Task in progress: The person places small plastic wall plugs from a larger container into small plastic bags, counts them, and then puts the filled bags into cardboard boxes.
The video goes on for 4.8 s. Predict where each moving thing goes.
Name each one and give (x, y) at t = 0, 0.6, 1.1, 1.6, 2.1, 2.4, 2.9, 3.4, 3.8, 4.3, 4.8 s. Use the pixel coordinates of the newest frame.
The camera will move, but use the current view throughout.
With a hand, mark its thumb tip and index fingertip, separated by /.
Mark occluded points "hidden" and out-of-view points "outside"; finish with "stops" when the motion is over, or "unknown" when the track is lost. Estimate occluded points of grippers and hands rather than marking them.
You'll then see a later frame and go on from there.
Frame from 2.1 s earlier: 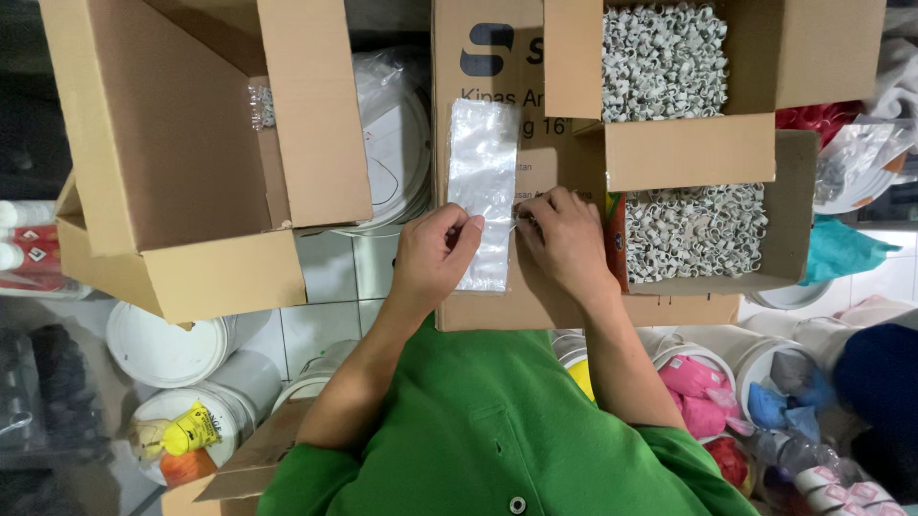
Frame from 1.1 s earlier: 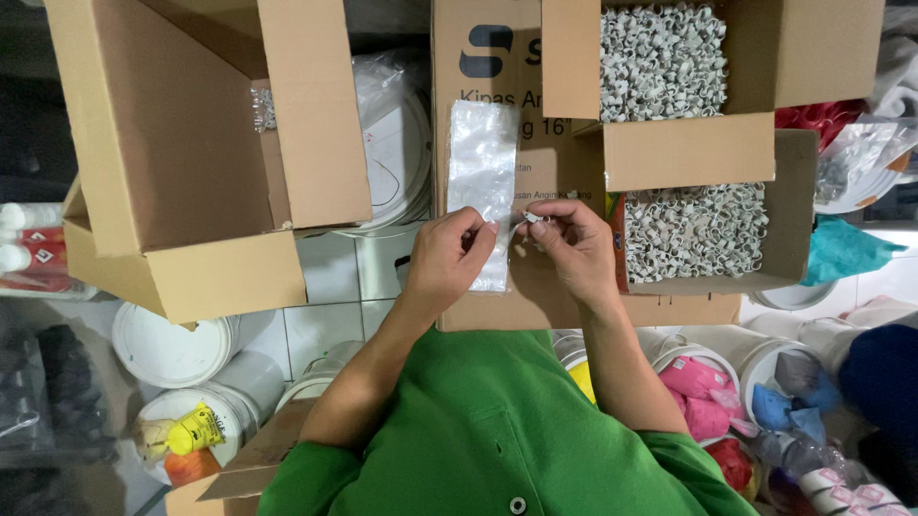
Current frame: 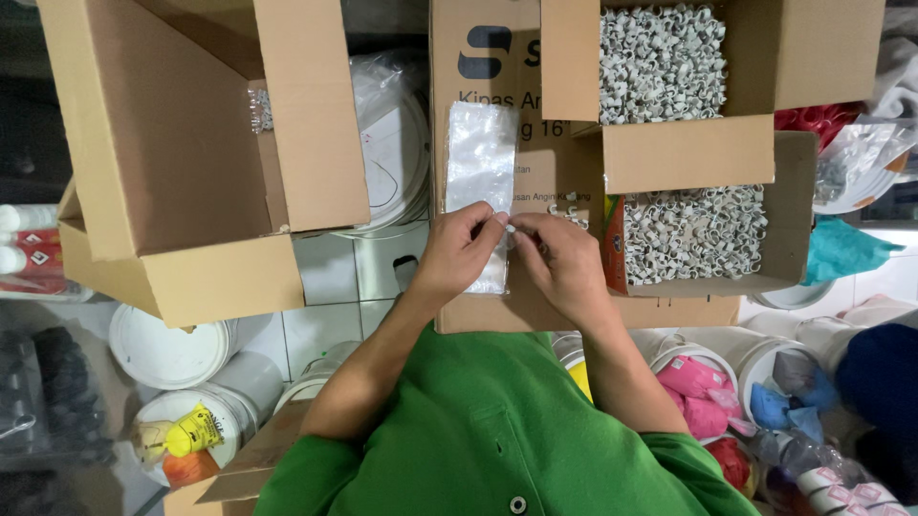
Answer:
small clear bag of wall plugs: (496, 228) (495, 228) (456, 232) (489, 239) (495, 239) (501, 239) (499, 238) (498, 238) (497, 232) stops
small white plastic wall plug: hidden hidden hidden hidden (544, 215) (543, 222) (516, 240) hidden hidden hidden hidden
left hand: (503, 216)/(488, 237) (502, 217)/(494, 233) (463, 230)/(449, 254) (495, 231)/(476, 249) (500, 231)/(481, 248) (505, 230)/(488, 246) (503, 226)/(490, 245) (503, 225)/(494, 242) (496, 218)/(485, 242) (474, 220)/(483, 197) (471, 223)/(474, 218)
right hand: (518, 237)/(516, 220) (510, 239)/(515, 214) (553, 222)/(544, 201) (530, 222)/(537, 215) (546, 217)/(546, 208) (558, 222)/(552, 215) (524, 249)/(524, 238) (512, 244)/(519, 232) (510, 268)/(535, 204) (547, 226)/(548, 219) (547, 215)/(536, 202)

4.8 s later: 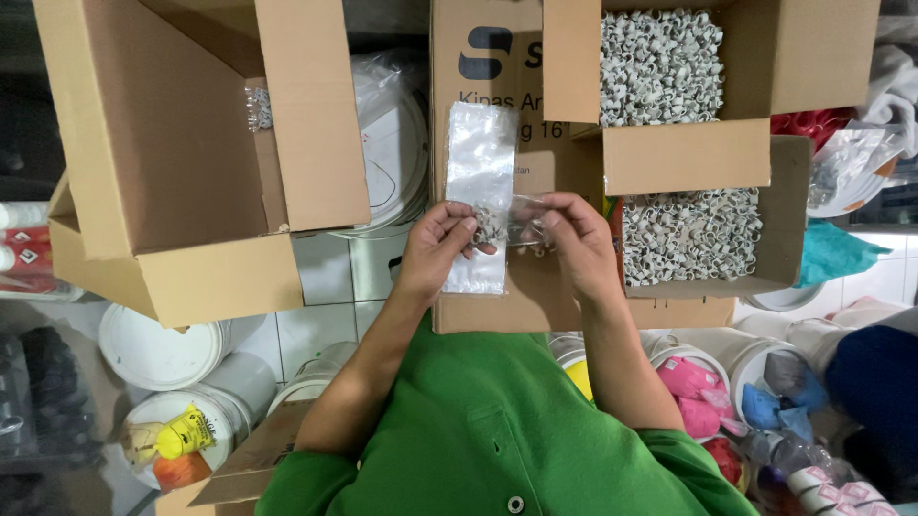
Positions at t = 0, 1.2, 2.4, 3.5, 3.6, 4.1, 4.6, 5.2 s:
small clear bag of wall plugs: (495, 228) (461, 227) (462, 229) (464, 228) (460, 228) (465, 230) (480, 239) (461, 230)
small white plastic wall plug: hidden hidden hidden (550, 206) (546, 208) (528, 218) (529, 222) hidden
left hand: (471, 224)/(474, 219) (432, 204)/(459, 205) (439, 207)/(464, 210) (440, 208)/(464, 202) (438, 208)/(462, 200) (441, 209)/(467, 204) (455, 216)/(483, 211) (435, 210)/(468, 203)
right hand: (547, 216)/(536, 203) (557, 230)/(543, 214) (546, 231)/(545, 220) (556, 211)/(556, 199) (554, 219)/(549, 203) (539, 220)/(538, 210) (530, 231)/(530, 207) (550, 232)/(543, 218)

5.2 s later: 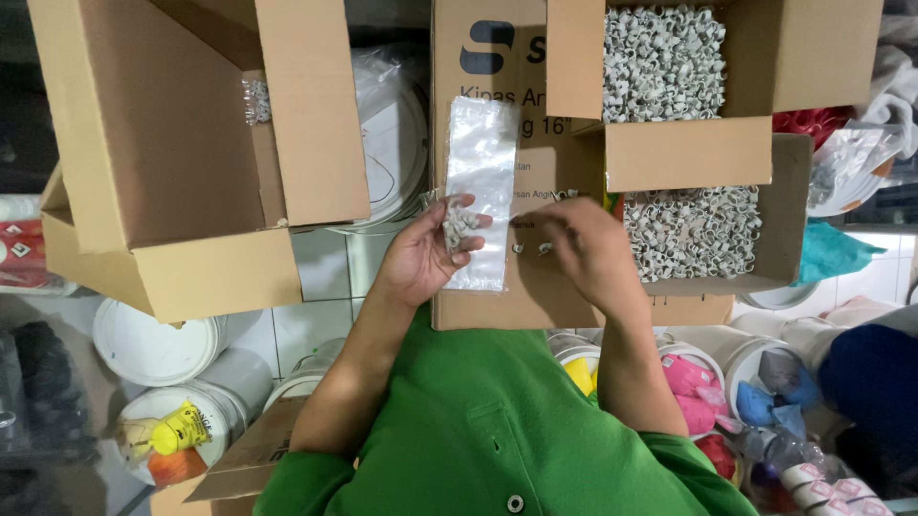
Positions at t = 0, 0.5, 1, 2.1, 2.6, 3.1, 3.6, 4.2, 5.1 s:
small clear bag of wall plugs: (460, 225) (464, 230) (467, 229) (465, 228) (460, 226) (456, 219) (455, 218) (457, 222) (484, 224)
small white plastic wall plug: hidden hidden (551, 195) (534, 209) hidden hidden hidden hidden hidden
small white plastic wall plug: hidden hidden hidden hidden hidden hidden (543, 230) (537, 212) (518, 215)
right hand: (550, 228)/(544, 213) (549, 212)/(552, 202) (552, 201)/(553, 192) (542, 221)/(545, 210) (564, 204)/(563, 197) (555, 253)/(554, 225) (540, 237)/(543, 228) (540, 215)/(540, 205) (528, 222)/(534, 205)

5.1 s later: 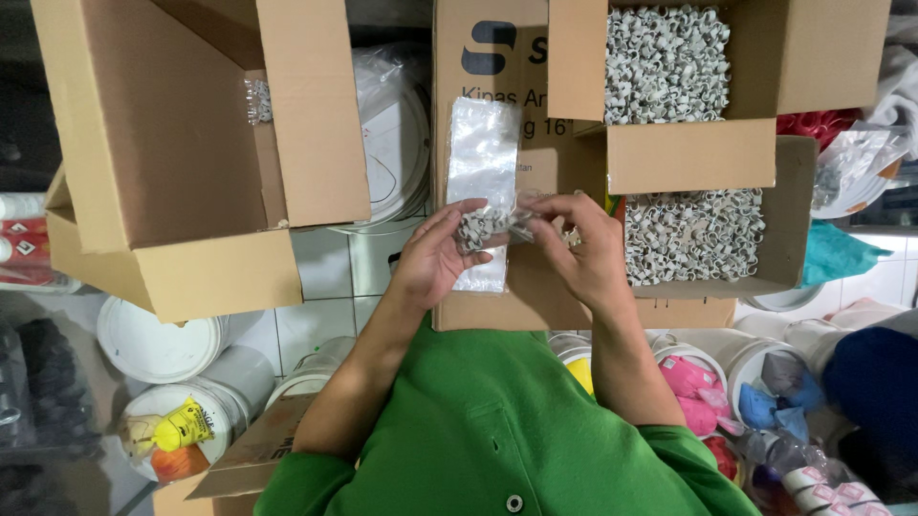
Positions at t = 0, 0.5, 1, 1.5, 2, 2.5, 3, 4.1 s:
left hand: (451, 214)/(480, 204) (454, 212)/(483, 189) (487, 231)/(495, 215) (472, 219)/(479, 211) (460, 211)/(467, 208) (456, 221)/(445, 194) (461, 221)/(467, 201) (473, 228)/(471, 220)
right hand: (532, 225)/(538, 208) (515, 218)/(515, 206) (520, 216)/(515, 208) (512, 220)/(504, 219) (520, 218)/(514, 211) (520, 218)/(527, 221) (497, 230)/(494, 199) (509, 225)/(512, 219)

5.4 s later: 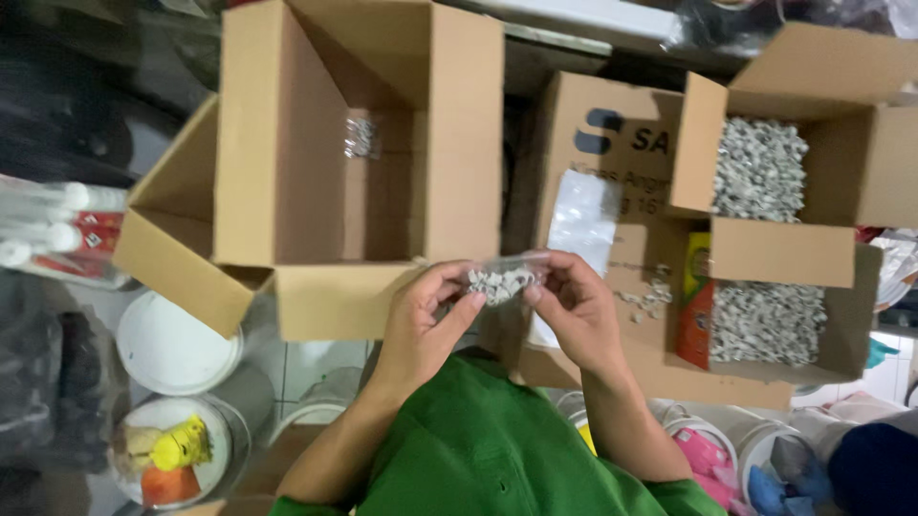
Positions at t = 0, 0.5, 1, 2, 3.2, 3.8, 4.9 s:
small clear bag of wall plugs: (501, 280) (393, 206) (358, 158) (375, 102) (387, 137) (369, 140) (369, 140)
left hand: (482, 297)/(481, 266) (375, 223)/(369, 192) (349, 187)/(337, 159) (304, 142)/(313, 93) (299, 136)/(312, 98) (327, 165)/(333, 114) (525, 374)/(558, 333)
right hand: (531, 290)/(533, 260) (415, 226)/(426, 191) (382, 164)/(379, 152) (383, 94)/(387, 88) (403, 130)/(408, 124) (349, 191)/(361, 176) (550, 350)/(554, 331)

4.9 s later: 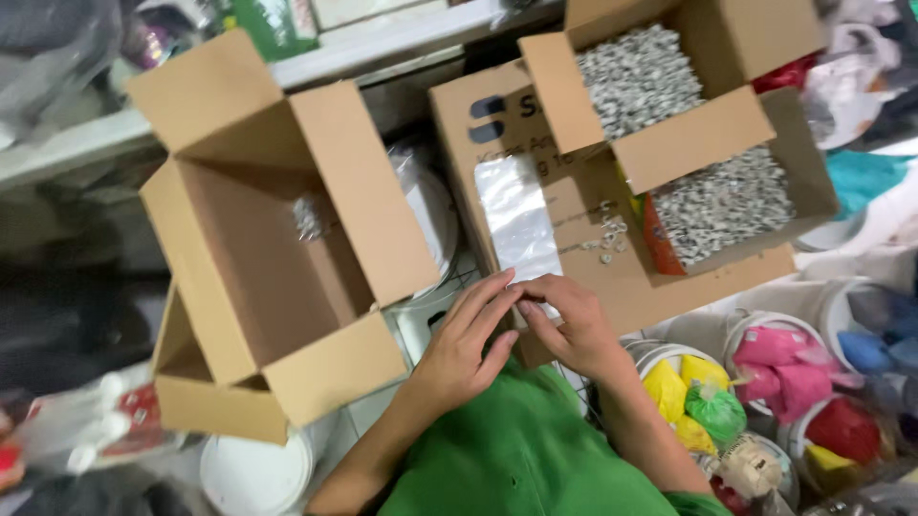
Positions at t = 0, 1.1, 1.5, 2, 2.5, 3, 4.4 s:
stack of flat clear plastic bags: (521, 236) (521, 236) (520, 242) (527, 252) (524, 254) stops
left hand: (511, 338)/(516, 288) (537, 285)/(510, 241) (539, 286)/(513, 242) (543, 297)/(520, 250) (541, 298)/(518, 252) (541, 298)/(518, 250) (503, 281)/(477, 248)
right hand: (525, 307)/(519, 289) (608, 243)/(604, 222) (627, 226)/(614, 205) (534, 201)/(538, 165) (521, 187)/(522, 182) (510, 176)/(514, 174) (510, 193)/(507, 179)

